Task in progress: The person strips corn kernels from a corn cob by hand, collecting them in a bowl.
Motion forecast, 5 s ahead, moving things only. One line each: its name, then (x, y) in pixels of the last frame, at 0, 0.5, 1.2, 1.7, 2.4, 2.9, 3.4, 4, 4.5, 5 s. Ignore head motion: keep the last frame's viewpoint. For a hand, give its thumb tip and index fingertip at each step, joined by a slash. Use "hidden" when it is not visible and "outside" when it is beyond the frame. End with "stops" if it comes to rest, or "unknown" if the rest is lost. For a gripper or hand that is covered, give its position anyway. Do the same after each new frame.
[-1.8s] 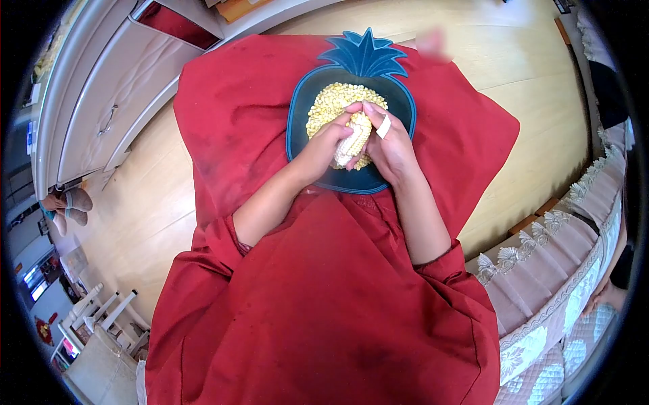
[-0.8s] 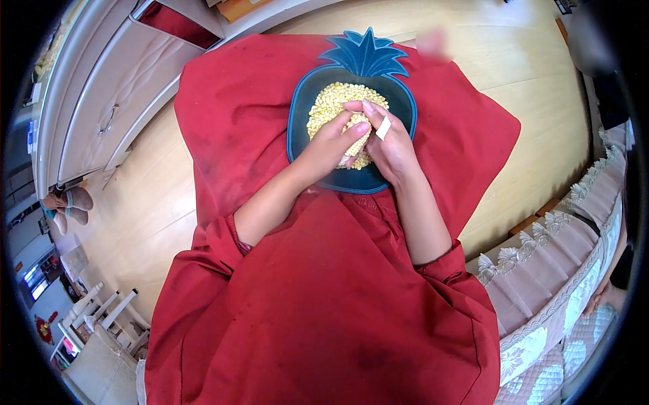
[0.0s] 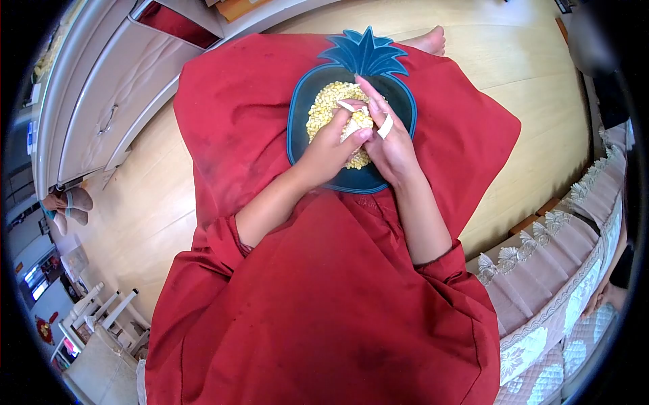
right hand: (377, 97)/(355, 85) (372, 101)/(350, 92) (374, 99)/(352, 90) (375, 99)/(351, 92) (379, 98)/(353, 89) (379, 99)/(351, 92) (363, 111)/(346, 107) (377, 102)/(348, 106) stops

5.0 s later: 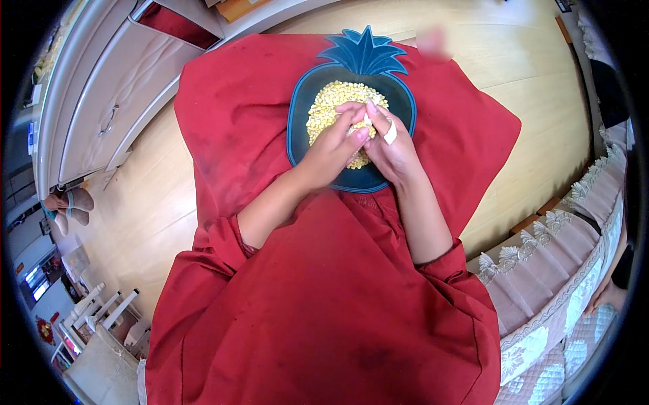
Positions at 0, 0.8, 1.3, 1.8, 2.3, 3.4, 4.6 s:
left hand: (362, 131)/(366, 115) (362, 126)/(371, 113) (369, 132)/(371, 115) (359, 126)/(367, 112) (366, 135)/(366, 110) (375, 141)/(369, 107) (373, 136)/(369, 108)

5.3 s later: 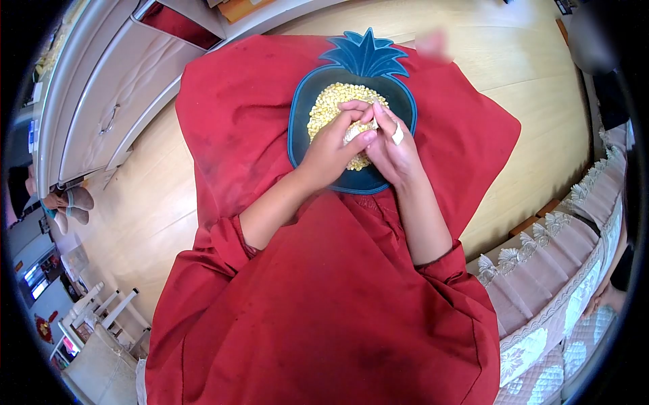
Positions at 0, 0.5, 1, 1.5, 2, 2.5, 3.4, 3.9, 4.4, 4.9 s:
left hand: (371, 137)/(367, 117) (368, 135)/(368, 118) (364, 132)/(369, 118) (364, 128)/(370, 118) (365, 127)/(369, 116) (359, 129)/(366, 120) (371, 141)/(364, 116) (371, 135)/(364, 117) (374, 140)/(367, 114) (369, 132)/(368, 116)
right hand: (383, 101)/(356, 107) (385, 101)/(357, 105) (387, 100)/(362, 108) (386, 99)/(358, 104) (386, 101)/(355, 102) (386, 102)/(371, 120) (388, 100)/(371, 119) (386, 101)/(368, 121) (390, 100)/(369, 115) (386, 102)/(364, 115)

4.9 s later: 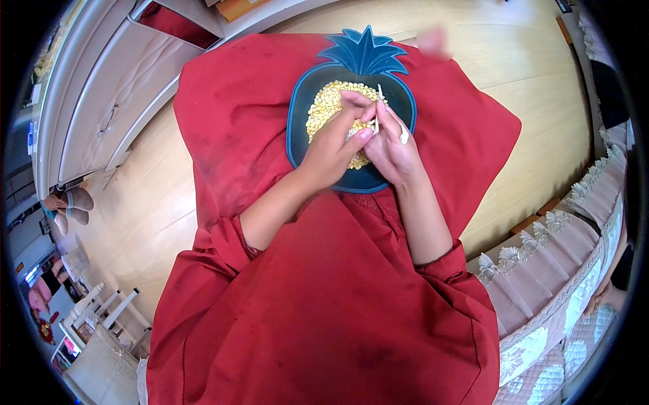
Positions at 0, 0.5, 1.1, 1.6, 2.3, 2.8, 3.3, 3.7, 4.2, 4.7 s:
partly shelled corn cob: (360, 131) (363, 131) (357, 130) (362, 136) (373, 137) stops
left hand: (368, 130)/(367, 114) (368, 135)/(371, 117) (375, 140)/(367, 112) (353, 120)/(373, 118) (368, 141)/(373, 118) (378, 154)/(377, 116) (381, 161)/(382, 121) (372, 138)/(379, 117) (376, 151)/(385, 129) (373, 155)/(382, 127)
right hand: (385, 100)/(363, 113) (387, 100)/(373, 120) (391, 97)/(359, 97) (383, 98)/(356, 104) (393, 98)/(370, 107) (391, 98)/(375, 113) (390, 98)/(373, 114) stops

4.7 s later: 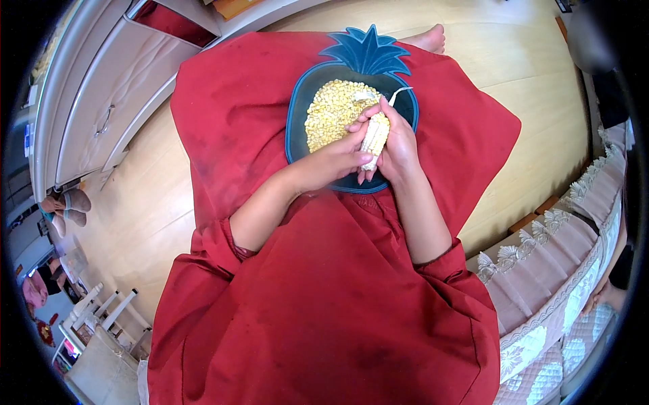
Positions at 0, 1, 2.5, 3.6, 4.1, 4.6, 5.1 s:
left hand: (374, 155)/(382, 126) (362, 132)/(381, 123) (367, 135)/(381, 128) (364, 133)/(373, 118) (359, 123)/(375, 141) (365, 132)/(378, 127) (364, 129)/(376, 121)

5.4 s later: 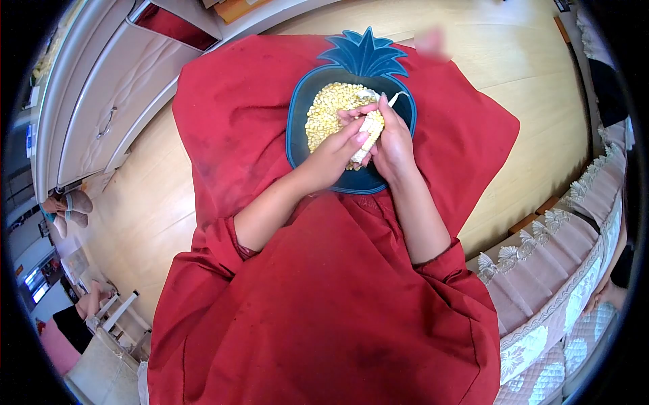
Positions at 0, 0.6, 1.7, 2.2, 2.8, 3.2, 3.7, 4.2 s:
left hand: (364, 135)/(375, 121) (363, 129)/(374, 120) (350, 116)/(371, 122) (361, 126)/(372, 122) stops
right hand: (389, 96)/(364, 108) (385, 98)/(360, 111) (385, 98)/(356, 109) (383, 98)/(355, 109) (380, 99)/(352, 110) (377, 100)/(353, 113) (378, 100)/(354, 114) (374, 100)/(341, 112)

